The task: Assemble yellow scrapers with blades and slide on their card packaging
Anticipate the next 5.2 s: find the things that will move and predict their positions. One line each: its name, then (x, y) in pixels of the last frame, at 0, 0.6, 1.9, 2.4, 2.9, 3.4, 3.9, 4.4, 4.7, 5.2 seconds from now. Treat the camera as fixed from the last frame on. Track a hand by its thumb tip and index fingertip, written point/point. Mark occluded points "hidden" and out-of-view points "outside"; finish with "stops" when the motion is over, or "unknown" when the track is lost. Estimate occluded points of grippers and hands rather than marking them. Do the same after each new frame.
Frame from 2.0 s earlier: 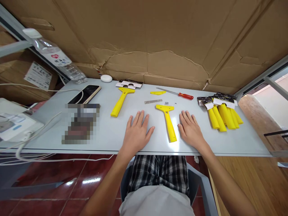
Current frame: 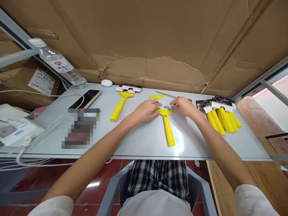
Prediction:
left hand: (159, 112)/(162, 106) (157, 112)/(161, 108) (158, 113)/(162, 112) (158, 113)/(162, 110) (159, 113)/(162, 110) (159, 112)/(162, 110) (159, 113)/(162, 111) (159, 113)/(161, 112) stops
right hand: (175, 105)/(170, 105) (170, 106)/(167, 108) (162, 112)/(160, 113) (168, 110)/(161, 113) (169, 111)/(161, 115) (170, 111)/(161, 114) (170, 111)/(160, 113) (179, 103)/(173, 104) stops

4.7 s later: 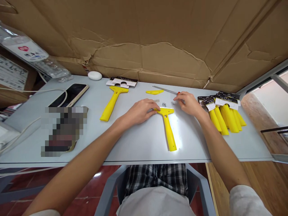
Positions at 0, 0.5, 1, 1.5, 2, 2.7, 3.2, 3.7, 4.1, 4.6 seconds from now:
yellow scraper: (168, 126) (167, 126) (166, 124) (165, 124) (167, 125) (159, 128) (155, 121) stops
left hand: (157, 111)/(160, 111) (157, 111)/(160, 111) (158, 109)/(161, 108) (157, 109)/(160, 109) (165, 117)/(165, 111) (164, 129)/(161, 124) (154, 124)/(156, 111) (156, 122)/(158, 111) (156, 122)/(158, 112) (154, 122)/(156, 113)
right hand: (179, 101)/(173, 101) (179, 101)/(172, 102) (179, 103)/(170, 104) (174, 107)/(164, 108) (177, 105)/(167, 106) (178, 103)/(169, 103) (181, 101)/(173, 101) (179, 101)/(172, 102) (172, 110)/(163, 112) (171, 112)/(161, 114)

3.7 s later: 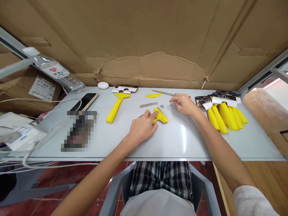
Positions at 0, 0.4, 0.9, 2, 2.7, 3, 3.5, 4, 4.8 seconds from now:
yellow scraper: (154, 121) (155, 120) (155, 120) (146, 120) (146, 120) (146, 119) (145, 120) stops
small metal screw: (171, 106) (171, 106) (171, 106) (171, 106) (171, 106) (171, 106) (171, 105) (159, 106) (158, 106)
left hand: (154, 122)/(156, 113) (154, 122)/(156, 113) (152, 123)/(155, 114) (157, 116)/(156, 113) (157, 116)/(154, 115) stops
right hand: (175, 102)/(169, 103) (169, 111)/(161, 113) (168, 112)/(159, 115) (160, 107)/(159, 106) (161, 102)/(159, 105) (173, 92)/(171, 97) (173, 106)/(170, 107) (161, 106)/(161, 108) (171, 97)/(171, 99)

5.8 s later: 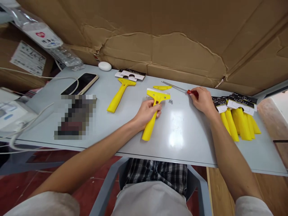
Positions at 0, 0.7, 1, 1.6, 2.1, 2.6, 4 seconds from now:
red-handled screwdriver: (187, 92) (219, 90) (209, 94) (208, 95) (207, 98) (209, 99) (199, 82)
right hand: (192, 94)/(191, 92) (224, 91)/(234, 86) (217, 93)/(223, 91) (212, 96)/(218, 95) (212, 100)/(218, 99) (214, 99)/(220, 99) (209, 79)/(218, 70)

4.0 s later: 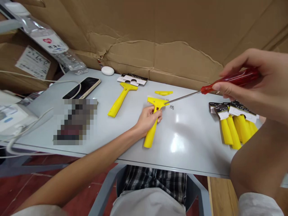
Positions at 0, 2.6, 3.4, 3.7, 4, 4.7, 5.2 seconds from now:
red-handled screwdriver: (202, 91) hidden (197, 94) (199, 94) (200, 96) (200, 98) (204, 99)

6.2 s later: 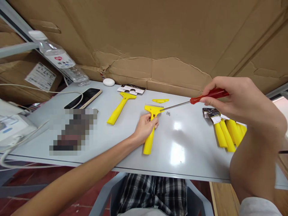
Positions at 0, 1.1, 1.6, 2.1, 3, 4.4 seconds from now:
yellow scraper: (151, 128) (151, 127) (152, 128) (152, 125) (154, 125) (160, 129)
red-handled screwdriver: (191, 101) hidden (197, 110) (202, 112) (185, 111) (189, 111)
left hand: (162, 119)/(155, 122) (160, 121)/(155, 124) (161, 121)/(157, 124) (160, 116)/(156, 119) (159, 113)/(154, 107) (146, 129)/(146, 117)

